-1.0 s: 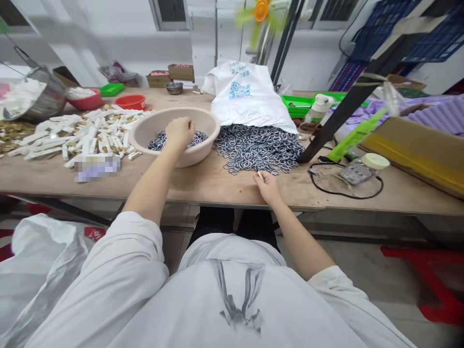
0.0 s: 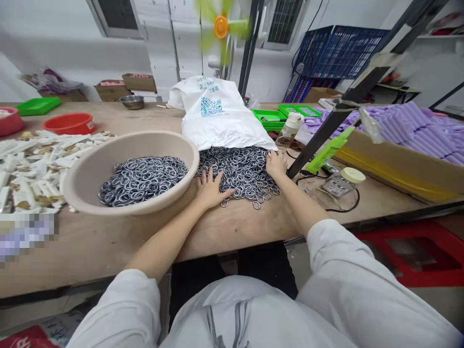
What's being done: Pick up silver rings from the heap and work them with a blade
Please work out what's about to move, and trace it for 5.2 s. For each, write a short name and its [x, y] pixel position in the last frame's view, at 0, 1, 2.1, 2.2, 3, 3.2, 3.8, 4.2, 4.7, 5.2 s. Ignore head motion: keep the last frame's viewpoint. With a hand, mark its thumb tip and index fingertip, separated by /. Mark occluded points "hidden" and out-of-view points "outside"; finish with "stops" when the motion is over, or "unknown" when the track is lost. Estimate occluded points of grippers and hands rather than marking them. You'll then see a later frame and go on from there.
small blade with cream handle: [248, 203] [245, 194] [240, 203] [237, 213] [238, 211] [235, 212] [243, 212] [232, 228] [253, 219] [246, 223]
handful of silver rings: hidden [228, 195] [231, 215] [229, 215] [214, 219] [209, 220] [229, 219] [229, 224] [223, 236] [235, 234]
left hand: [234, 191]/[223, 172] [230, 200]/[230, 193] [232, 206]/[231, 223] [231, 207]/[230, 223] [220, 217]/[220, 220] [215, 220]/[214, 213] [232, 214]/[230, 228] [234, 219]/[230, 237] [230, 222]/[230, 221] [238, 219]/[240, 236]
right hand: [268, 154]/[267, 152] [236, 196]/[237, 200] [239, 207]/[239, 215] [238, 214]/[241, 224] [232, 214]/[237, 213] [233, 215]/[235, 217] [235, 215]/[237, 221] [233, 226]/[240, 235] [246, 224]/[249, 218] [237, 224]/[236, 226]

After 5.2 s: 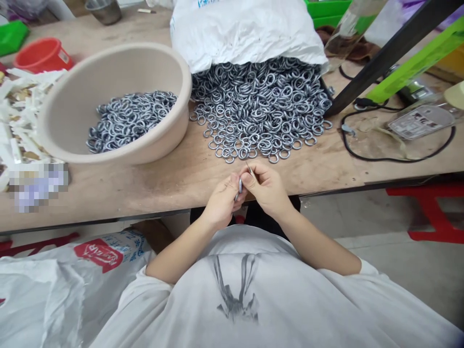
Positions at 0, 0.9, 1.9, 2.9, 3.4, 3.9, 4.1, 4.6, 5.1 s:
small blade with cream handle: [252, 174] [246, 163] [243, 169] [235, 151] [241, 159] [251, 166] [234, 181] [218, 152] [221, 155]
handful of silver rings: [239, 188] [229, 189] [231, 189] [219, 186] [222, 189] [230, 180] [230, 178] [210, 189] [204, 184]
silver ring: hidden hidden hidden hidden [225, 168] [231, 179] [230, 176] hidden hidden
left hand: [242, 170]/[245, 189] [231, 174]/[226, 192] [236, 169]/[233, 189] [227, 172]/[227, 185] [227, 163]/[229, 178] [230, 172]/[229, 188] [228, 172]/[227, 188] [217, 176]/[217, 181] [211, 163]/[210, 170]
right hand: [239, 176]/[241, 178] [232, 166]/[245, 180] [231, 174]/[237, 179] [230, 156]/[233, 153] [224, 157]/[230, 172] [233, 169]/[242, 181] [231, 183]/[246, 194] [218, 157]/[222, 152] [226, 157]/[225, 156]

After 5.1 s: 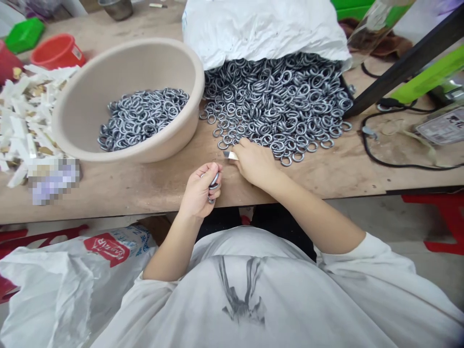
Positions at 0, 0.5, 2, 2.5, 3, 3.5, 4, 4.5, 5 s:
small blade with cream handle: [231, 156] [247, 170] [245, 160] [235, 182] [238, 186] [252, 157] [258, 164] [260, 172] [258, 170]
handful of silver rings: [214, 186] [232, 191] [214, 187] [227, 194] [229, 197] [144, 92] hidden hidden hidden
silver ring: hidden hidden [226, 165] [231, 174] [233, 180] hidden hidden hidden hidden
handful of silver rings: hidden hidden hidden hidden hidden hidden hidden [248, 174] [240, 180]
left hand: [223, 164]/[220, 171] [235, 168]/[234, 184] [221, 164]/[218, 176] [234, 166]/[230, 183] [235, 172]/[229, 186] [149, 97]/[145, 115] [222, 137]/[221, 133] [252, 169]/[246, 185] [242, 168]/[236, 189]
right hand: [236, 157]/[235, 156] [232, 169]/[239, 171] [221, 155]/[228, 167] [233, 185]/[244, 193] [230, 187]/[246, 195] [249, 155]/[256, 170] [249, 168]/[255, 170] [244, 180]/[242, 172] [242, 181]/[251, 185]

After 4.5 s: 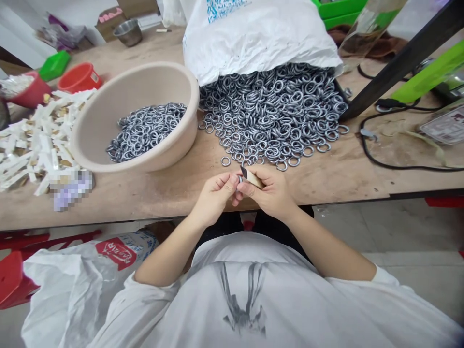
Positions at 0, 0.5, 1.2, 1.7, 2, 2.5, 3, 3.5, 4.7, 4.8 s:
small blade with cream handle: [252, 178] [249, 176] [229, 187] [230, 161] [228, 160] [230, 181] [228, 192] [240, 156] [237, 183] [230, 192]
handful of silver rings: [240, 180] [233, 186] [224, 181] [217, 191] [202, 183] [212, 184] [223, 184] [216, 193] [221, 199] [221, 199]
left hand: [242, 176]/[239, 191] [234, 175]/[231, 195] [225, 171]/[222, 193] [216, 181]/[219, 198] [202, 181]/[208, 175] [222, 176]/[224, 194] [224, 174]/[221, 195] [221, 181]/[224, 192] [229, 178]/[224, 198] [227, 176]/[223, 197]
right hand: [236, 186]/[235, 179] [233, 187]/[244, 190] [227, 186]/[243, 196] [218, 171]/[225, 173] [231, 164]/[233, 168] [218, 184]/[225, 179] [223, 198]/[239, 204] [237, 164]/[243, 160] [229, 185]/[239, 190] [227, 192]/[242, 200]

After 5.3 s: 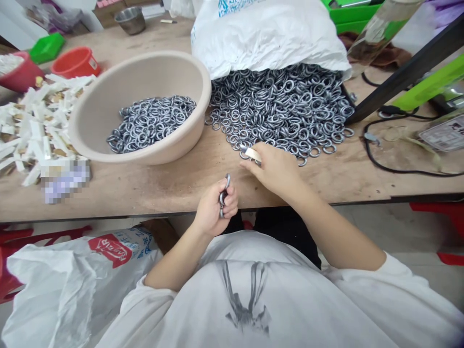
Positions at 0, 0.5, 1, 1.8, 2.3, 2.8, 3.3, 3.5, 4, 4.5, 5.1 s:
small blade with cream handle: [251, 154] [244, 165] [244, 180] [256, 158] [260, 161] [258, 166] [252, 179] [242, 187] [246, 156] [256, 166] [240, 187]
handful of silver rings: [223, 196] [223, 193] [231, 191] [224, 196] [229, 195] [234, 195] [232, 191] [231, 193] stops
silver ring: hidden [231, 173] [234, 183] hidden hidden hidden hidden hidden hidden hidden hidden
silver ring: hidden hidden hidden hidden hidden hidden hidden hidden hidden [242, 179] [233, 177]
left hand: [233, 181]/[232, 194] [225, 170]/[229, 181] [237, 175]/[232, 192] [232, 182]/[234, 181] [233, 175]/[232, 182] [239, 175]/[245, 189] [242, 177]/[236, 191] [240, 175]/[233, 190] [236, 181]/[237, 179] [237, 176]/[238, 188] [237, 174]/[233, 190]
right hand: [244, 159]/[251, 159] [230, 168]/[234, 177] [239, 182]/[251, 189] [255, 161]/[260, 161] [255, 166]/[258, 169] [247, 170]/[248, 180] [242, 185]/[251, 188] [238, 192]/[251, 200] [245, 161]/[248, 157] [240, 166]/[244, 179] [237, 191]/[252, 197]

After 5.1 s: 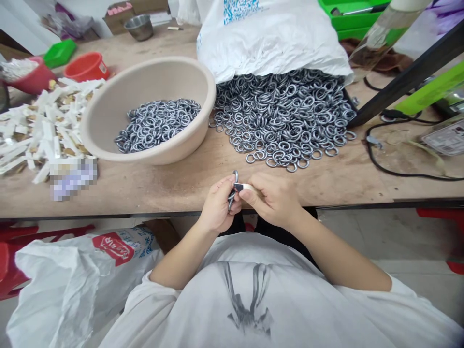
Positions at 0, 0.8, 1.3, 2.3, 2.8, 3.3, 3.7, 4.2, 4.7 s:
small blade with cream handle: [243, 187] [247, 157] [255, 170] [246, 187] [255, 183] [268, 176] [263, 178] [271, 178] [294, 152]
left hand: [239, 174]/[235, 190] [234, 185]/[236, 182] [248, 182]/[248, 197] [245, 183]/[237, 193] [254, 188]/[245, 199] unknown
right hand: [240, 190]/[254, 197] [248, 162]/[251, 159] [244, 179]/[246, 183] [242, 191]/[256, 201] [242, 188]/[247, 190] [264, 181]/[266, 186] [262, 182]/[261, 186] [269, 183]/[266, 185] [279, 153]/[278, 158]

